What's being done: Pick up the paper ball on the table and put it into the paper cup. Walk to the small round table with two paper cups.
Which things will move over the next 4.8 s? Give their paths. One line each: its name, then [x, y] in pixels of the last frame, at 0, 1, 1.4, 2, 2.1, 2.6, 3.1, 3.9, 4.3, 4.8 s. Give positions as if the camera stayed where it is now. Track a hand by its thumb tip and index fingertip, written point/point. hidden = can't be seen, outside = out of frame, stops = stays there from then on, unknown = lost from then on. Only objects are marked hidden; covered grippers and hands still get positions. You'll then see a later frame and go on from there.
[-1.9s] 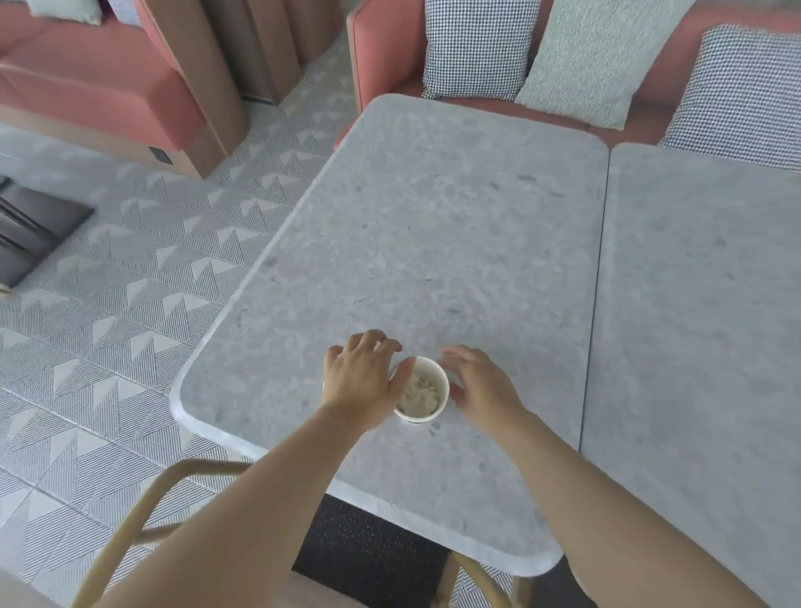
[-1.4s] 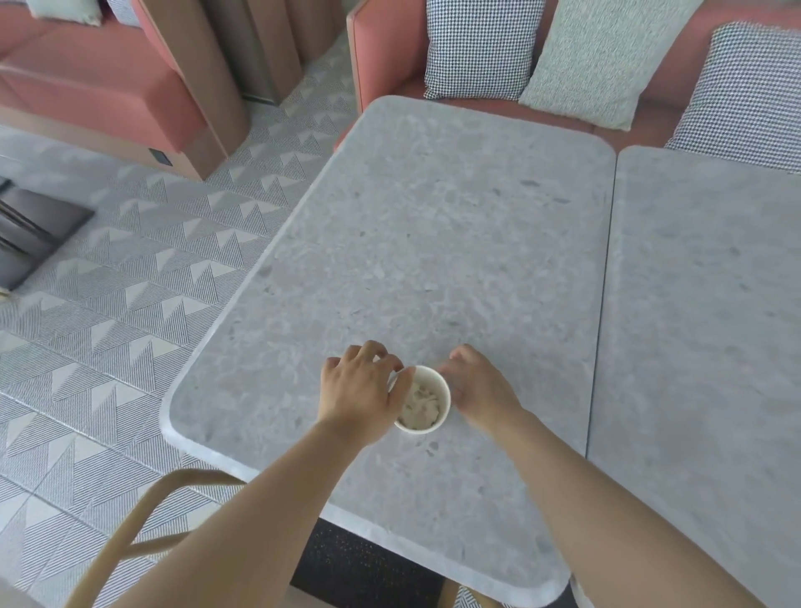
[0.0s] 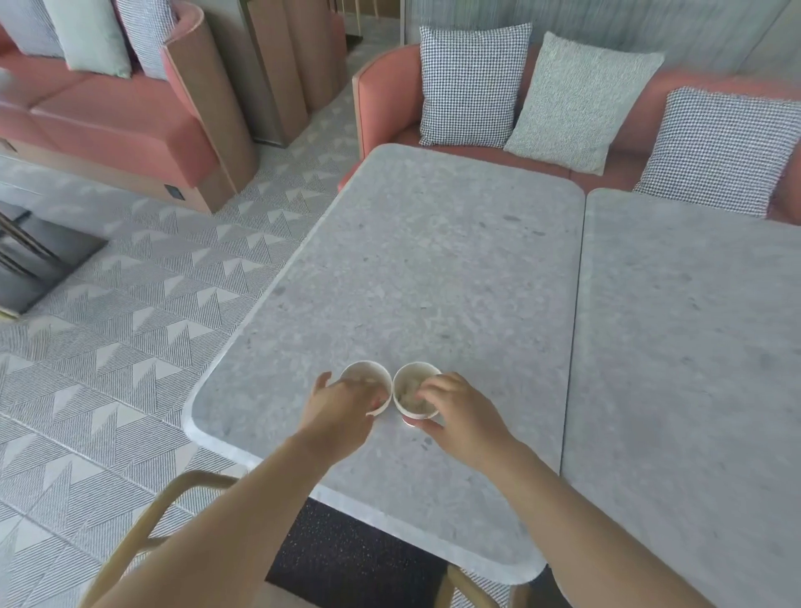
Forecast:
stack of red paper cups: [368, 386] [355, 466] outside hidden hidden hidden outside outside outside outside
stack of red paper cups: [417, 392] [414, 463] outside hidden hidden hidden outside outside outside outside
left hand: [367, 405]/[383, 398] [350, 467]/[380, 429] outside unknown
right hand: [414, 417]/[413, 399] [424, 470]/[416, 440] outside unknown

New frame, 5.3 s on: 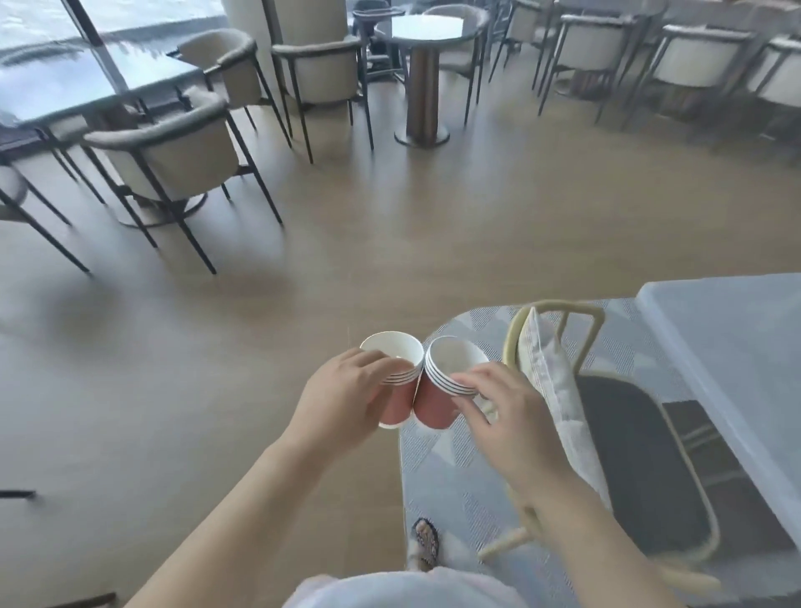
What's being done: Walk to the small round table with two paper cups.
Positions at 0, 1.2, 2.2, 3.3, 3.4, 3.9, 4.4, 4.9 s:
stack of red paper cups: [394, 377] [522, 107] [658, 43] outside outside outside outside outside
stack of red paper cups: [447, 382] [540, 116] [671, 48] outside outside outside outside outside
left hand: [383, 389]/[408, 371] [516, 111]/[529, 106] [654, 45]/[664, 41] outside outside outside outside outside
right hand: [460, 400]/[452, 379] [541, 123]/[543, 113] [670, 54]/[674, 45] outside outside outside outside outside

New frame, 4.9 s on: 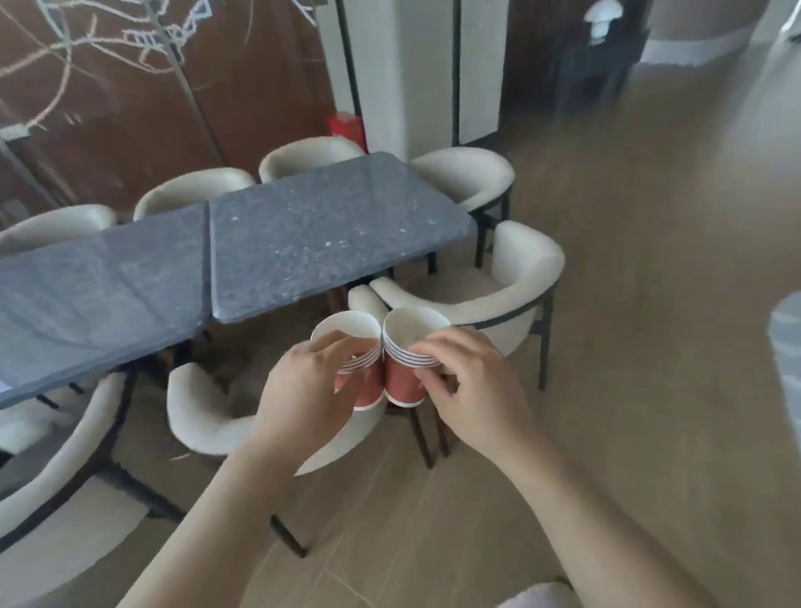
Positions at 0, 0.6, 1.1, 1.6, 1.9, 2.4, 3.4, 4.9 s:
stack of red paper cups: [355, 359] [676, 180] [715, 127] [749, 92] [757, 65] [734, 41] [702, 18] [661, 5]
stack of red paper cups: [411, 356] [715, 184] [745, 128] [772, 94] [778, 65] [750, 43] [714, 17] [669, 4]
left hand: [357, 378]/[372, 348] [671, 192]/[691, 178] [712, 132]/[727, 123] [746, 93]/[756, 89] [753, 66]/[761, 63] [730, 42]/[737, 40] [701, 19]/[704, 16] [660, 5]/[662, 3]
right hand: [423, 366]/[414, 350] [720, 197]/[721, 184] [753, 133]/[749, 125] [777, 97]/[776, 90] [782, 68]/[781, 61] [754, 45]/[753, 40] [717, 18]/[716, 15] [671, 5]/[670, 3]

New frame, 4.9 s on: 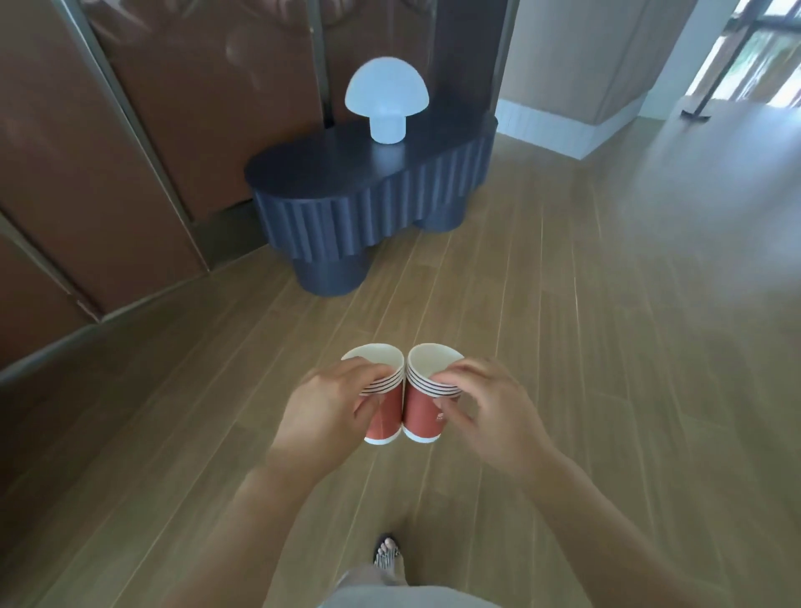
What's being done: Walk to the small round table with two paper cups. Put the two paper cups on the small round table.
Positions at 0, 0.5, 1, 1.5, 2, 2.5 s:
stack of red paper cups: [379, 392] [389, 206] [373, 126] [332, 88] [319, 105] [311, 127]
stack of red paper cups: [429, 392] [418, 208] [392, 130] [348, 96] [336, 103] [321, 121]
left hand: [371, 396]/[387, 373] [386, 208]/[393, 195] [371, 126]/[375, 123] [331, 87]/[336, 84] [320, 106]/[324, 102] [313, 129]/[315, 126]
right hand: [442, 398]/[435, 378] [425, 211]/[421, 201] [398, 134]/[395, 127] [353, 99]/[350, 94] [337, 104]/[336, 103] [326, 124]/[325, 123]

